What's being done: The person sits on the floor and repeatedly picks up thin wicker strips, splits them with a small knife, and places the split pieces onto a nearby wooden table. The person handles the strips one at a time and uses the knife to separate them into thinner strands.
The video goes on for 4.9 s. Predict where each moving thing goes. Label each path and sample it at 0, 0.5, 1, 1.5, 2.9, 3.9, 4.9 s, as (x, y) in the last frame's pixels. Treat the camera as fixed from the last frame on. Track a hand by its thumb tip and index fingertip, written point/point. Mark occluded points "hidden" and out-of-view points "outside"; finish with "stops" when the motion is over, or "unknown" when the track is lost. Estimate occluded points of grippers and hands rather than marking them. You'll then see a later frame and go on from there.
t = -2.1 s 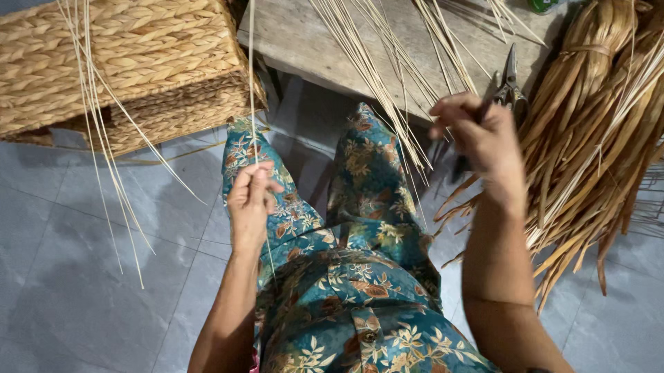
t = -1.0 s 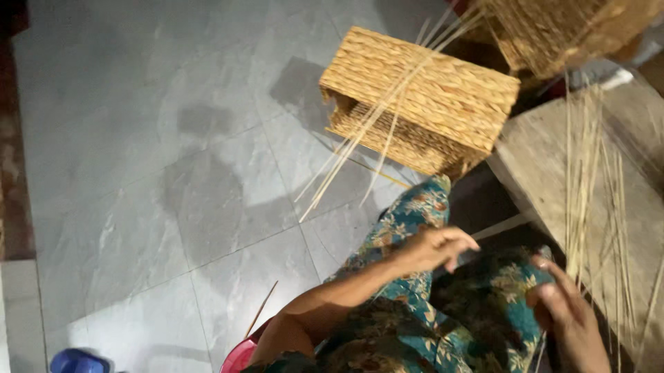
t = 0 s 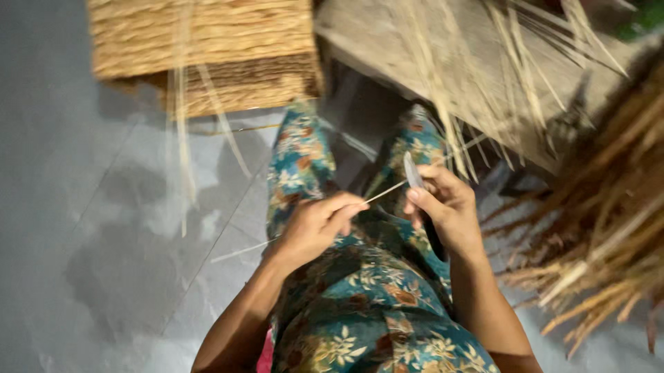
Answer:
small dark-handled knife: (423, 205) (481, 199) (494, 207) (447, 199) (445, 177) (399, 190) (440, 203)
thin wicker strip: (368, 201) (368, 204) (338, 191) (376, 186) (406, 179) (410, 156) (471, 152)
left hand: (355, 209)/(364, 205) (326, 219)/(335, 216) (325, 199)/(333, 195) (337, 204)/(344, 199) (363, 201)/(370, 202) (353, 186)/(360, 182) (355, 196)/(359, 192)
right hand: (411, 192)/(410, 174) (482, 169)/(482, 161) (506, 171)/(521, 139) (440, 174)/(443, 155) (448, 177)/(440, 161) (395, 183)/(389, 166) (430, 182)/(428, 163)

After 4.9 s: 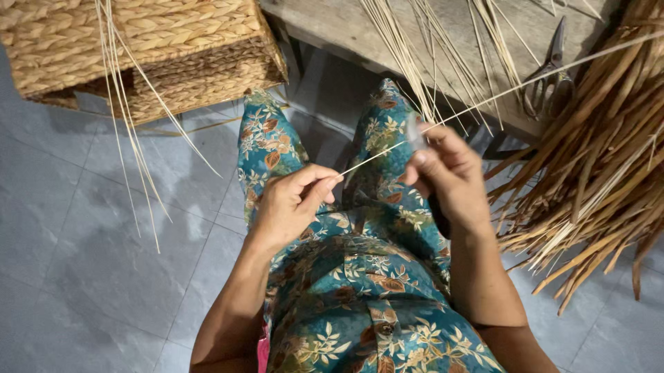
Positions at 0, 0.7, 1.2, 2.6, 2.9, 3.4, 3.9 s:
small dark-handled knife: (427, 174) (433, 175) (373, 190) (410, 163) (451, 135) (478, 89) (496, 58)
thin wicker strip: (456, 114) (415, 120) (414, 125) (400, 141) (446, 81) (439, 63) hidden
left hand: (334, 179)/(339, 174) (327, 183)/(333, 180) (346, 182)/(349, 174) (364, 212)/(370, 213) (348, 183)/(356, 175) (325, 145)/(331, 138) (319, 139)/(325, 133)
right hand: (415, 153)/(411, 132) (428, 144)/(427, 115) (365, 189)/(356, 166) (389, 155)/(388, 139) (428, 139)/(432, 119) (434, 112)/(431, 95) (485, 58)/(501, 58)

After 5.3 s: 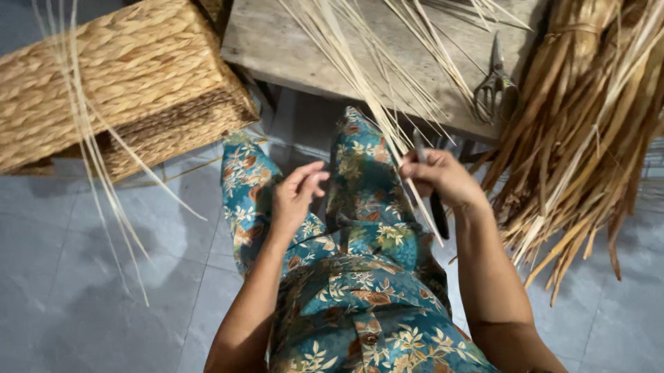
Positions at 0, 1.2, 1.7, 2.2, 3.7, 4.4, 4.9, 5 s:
small dark-handled knife: (431, 184) (362, 226) (340, 234) (337, 236) (335, 227) (336, 233) (334, 235) (332, 236)
thin wicker strip: (379, 119) (278, 183) (307, 180) (306, 188) stops
left hand: (317, 174)/(320, 163) (281, 183)/(278, 165) (298, 195)/(293, 174) (297, 202)/(301, 178) (303, 200)/(298, 179) stops
right hand: (407, 167)/(405, 167) (356, 208)/(331, 172) (339, 211)/(320, 165) (330, 214)/(317, 182) (330, 212)/(319, 181) (328, 215)/(317, 182) stops

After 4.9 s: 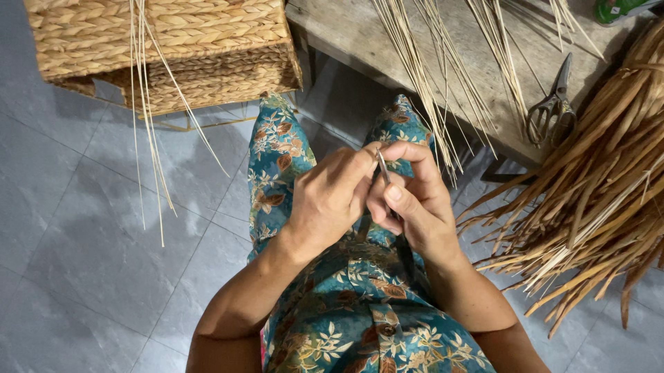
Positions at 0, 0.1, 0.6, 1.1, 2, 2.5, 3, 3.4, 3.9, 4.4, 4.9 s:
small dark-handled knife: (396, 209) (394, 210) (389, 210) (392, 205) (383, 198) (380, 202) (386, 206) (414, 193) (463, 216) (432, 213) (414, 210)
thin wicker strip: (377, 156) (377, 156) (377, 151) (377, 150) (358, 147) (315, 133) (241, 122) (355, 168) (381, 157) (408, 146) (404, 148)
left hand: (368, 166)/(377, 146) (369, 166)/(377, 144) (371, 167)/(377, 141) (369, 158)/(374, 146) (352, 160)/(335, 111) (261, 99)/(277, 102) (153, 92)/(161, 93) (363, 142)/(360, 126) (475, 237)/(484, 230) (402, 154)/(403, 141) (393, 152)/(393, 138)
right hand: (393, 188)/(388, 153) (392, 188)/(387, 153) (384, 179)/(387, 149) (388, 164)/(384, 147) (370, 155)/(364, 144) (351, 160)/(352, 155) (364, 158)/(358, 156) (419, 160)/(405, 127) (500, 197)/(487, 149) (453, 192)/(439, 144) (428, 188)/(418, 142)

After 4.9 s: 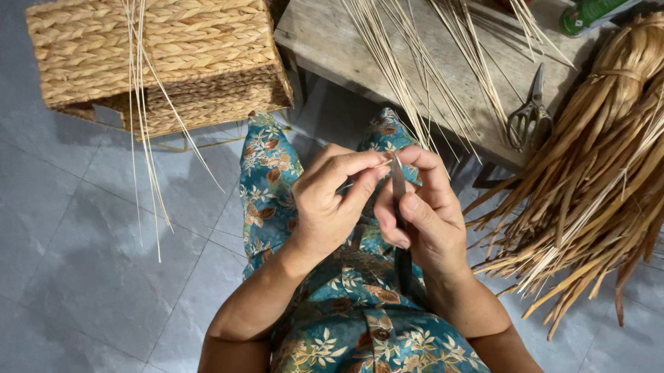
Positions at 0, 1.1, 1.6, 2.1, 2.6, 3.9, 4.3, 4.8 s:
small dark-handled knife: (400, 220) (397, 215) (395, 210) (401, 206) (396, 209) (381, 216) (383, 189) (371, 184)
thin wicker strip: (388, 162) (381, 159) (378, 159) (382, 156) (373, 154) (248, 128) (324, 162) (338, 156)
split wicker strand: hidden hidden hidden hidden hidden (241, 181) (294, 213) (299, 228)
left hand: (378, 166)/(377, 153) (371, 164)/(371, 153) (370, 164)/(367, 156) (373, 160)/(371, 153) (360, 152)/(360, 143) (179, 134)/(189, 136) (307, 130)/(309, 122) (338, 136)/(339, 121)
right hand: (412, 198)/(401, 156) (403, 189)/(394, 158) (398, 184)/(390, 154) (406, 178)/(398, 148) (390, 171)/(383, 148) (358, 168)/(355, 162) (358, 171)/(354, 152) (342, 168)/(342, 165)

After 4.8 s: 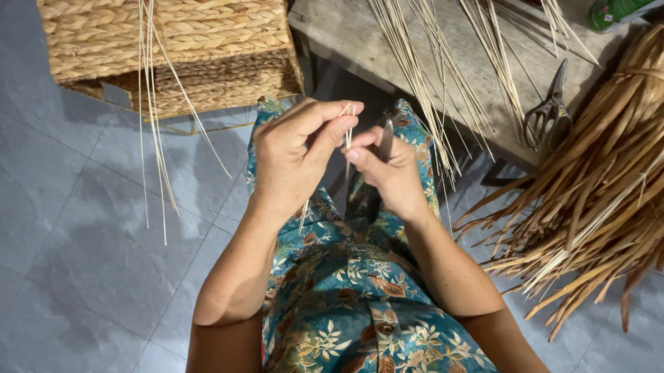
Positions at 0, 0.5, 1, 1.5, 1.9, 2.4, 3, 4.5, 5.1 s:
small dark-handled knife: (380, 171) (393, 165) (462, 161) (510, 178) (503, 134) (406, 184) (415, 188) (409, 197) (414, 202)
thin wicker strip: (348, 140) (326, 156) (226, 129) (282, 107) (339, 91) (393, 125) (405, 100) (331, 98) (307, 114)
split wicker strand: hidden (381, 116) (451, 104) (516, 101) hidden hidden hidden hidden hidden
split wicker strand: (304, 212) (300, 201) (199, 122) (221, 118) (310, 110) (371, 104) (445, 100) (394, 134) (353, 82)
left hand: (349, 118)/(351, 102) (316, 108)/(321, 92) (58, 161)/(106, 160) (166, 153)/(171, 144) (301, 188)/(290, 194) (382, 251)/(398, 243) (390, 206)/(395, 208) (360, 166)/(377, 168) (339, 140)/(350, 148)
right hand: (350, 153)/(350, 151) (385, 125)/(381, 130) (450, 126)/(446, 128) (495, 134)/(494, 132) (487, 81)/(474, 87) (381, 155)/(372, 170) (392, 173)/(381, 181) (380, 185)/(376, 190) (385, 177)/(378, 183)

